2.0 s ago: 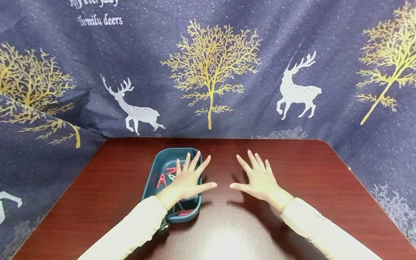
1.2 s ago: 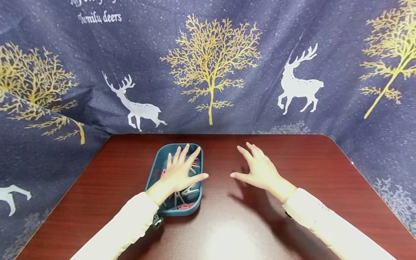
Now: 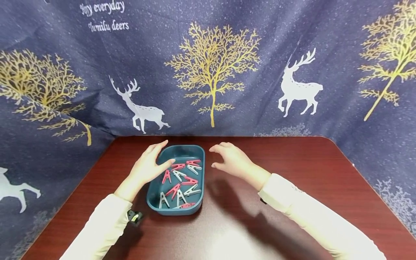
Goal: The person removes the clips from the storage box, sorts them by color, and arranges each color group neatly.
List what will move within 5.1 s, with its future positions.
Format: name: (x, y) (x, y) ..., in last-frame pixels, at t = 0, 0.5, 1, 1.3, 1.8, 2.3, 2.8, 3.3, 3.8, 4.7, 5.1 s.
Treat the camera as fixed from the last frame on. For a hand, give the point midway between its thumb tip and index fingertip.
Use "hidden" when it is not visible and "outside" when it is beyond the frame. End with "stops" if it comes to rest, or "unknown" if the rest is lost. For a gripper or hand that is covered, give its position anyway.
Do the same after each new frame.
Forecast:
white clothespin: (192, 191) (192, 191) (192, 191) (192, 191) (192, 191) (192, 191) (187, 191) (187, 191) (187, 191) (182, 182) (181, 175)
left hand: (169, 151) (160, 153) (156, 157) (154, 160) (155, 163) (155, 164) stops
right hand: (211, 158) (194, 169) (186, 176) (183, 181) (182, 192) (186, 195) (190, 193) (190, 193) (188, 196) (180, 185) (179, 180)

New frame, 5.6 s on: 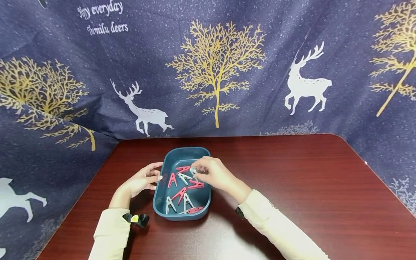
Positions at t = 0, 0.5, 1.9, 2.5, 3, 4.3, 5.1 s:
white clothespin: (194, 172) (206, 162) (225, 166) (229, 170) stops
right hand: (192, 173) (204, 161) (225, 163) (228, 169) (229, 170) (232, 166) (209, 167)

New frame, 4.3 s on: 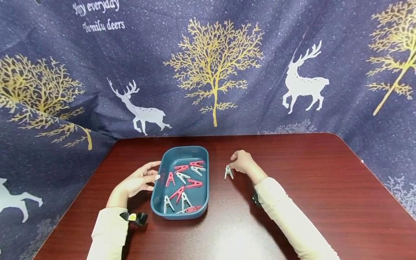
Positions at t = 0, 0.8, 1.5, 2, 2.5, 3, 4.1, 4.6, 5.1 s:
white clothespin: (185, 200) (185, 200) (185, 200) (185, 200) hidden hidden (178, 197) (179, 192) (183, 185)
right hand: (230, 165) (207, 167) (187, 187) (182, 197) (182, 201) (183, 201) (182, 197) (180, 194) (183, 186)

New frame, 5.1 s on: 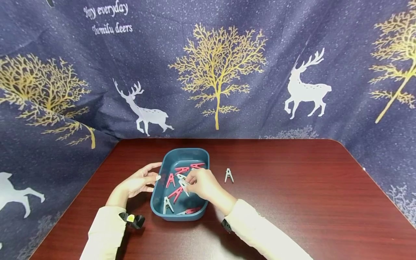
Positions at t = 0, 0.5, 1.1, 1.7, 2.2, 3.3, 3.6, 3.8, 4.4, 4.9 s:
white clothespin: (184, 186) (191, 180) (204, 178) (218, 172) (230, 168) (240, 174) stops
right hand: (184, 187) (192, 181) (204, 179) (218, 173) (230, 170) (240, 176) (240, 176) (241, 175) (242, 172) (234, 166)

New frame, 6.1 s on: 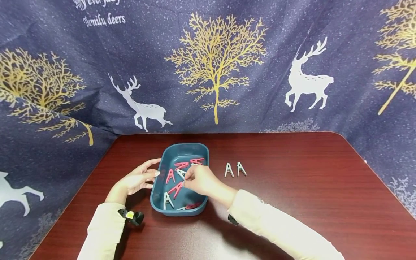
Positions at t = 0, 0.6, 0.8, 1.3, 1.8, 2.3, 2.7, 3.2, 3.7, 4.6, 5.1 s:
white clothespin: (168, 200) (168, 200) (168, 200) (168, 200) (165, 199) (166, 199) (164, 204) (164, 206) (166, 204) (172, 194) (175, 187)
right hand: (183, 184) (173, 194) (169, 196) (168, 202) (165, 204) (166, 205) (168, 206) (168, 206) (170, 205) (171, 197) (175, 187)

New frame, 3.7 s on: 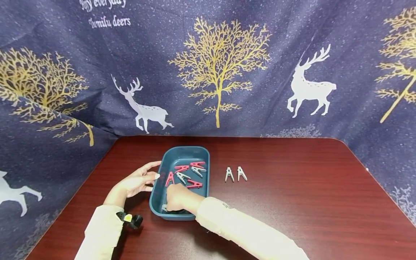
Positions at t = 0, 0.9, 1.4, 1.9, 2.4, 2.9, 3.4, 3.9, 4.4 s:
white clothespin: (166, 207) (172, 198) (175, 190) (186, 182) (201, 172) (217, 166) (231, 162) (244, 163) (250, 165)
right hand: (170, 209) (171, 200) (176, 191) (186, 182) (201, 173) (217, 167) (232, 163) (244, 162) (250, 164)

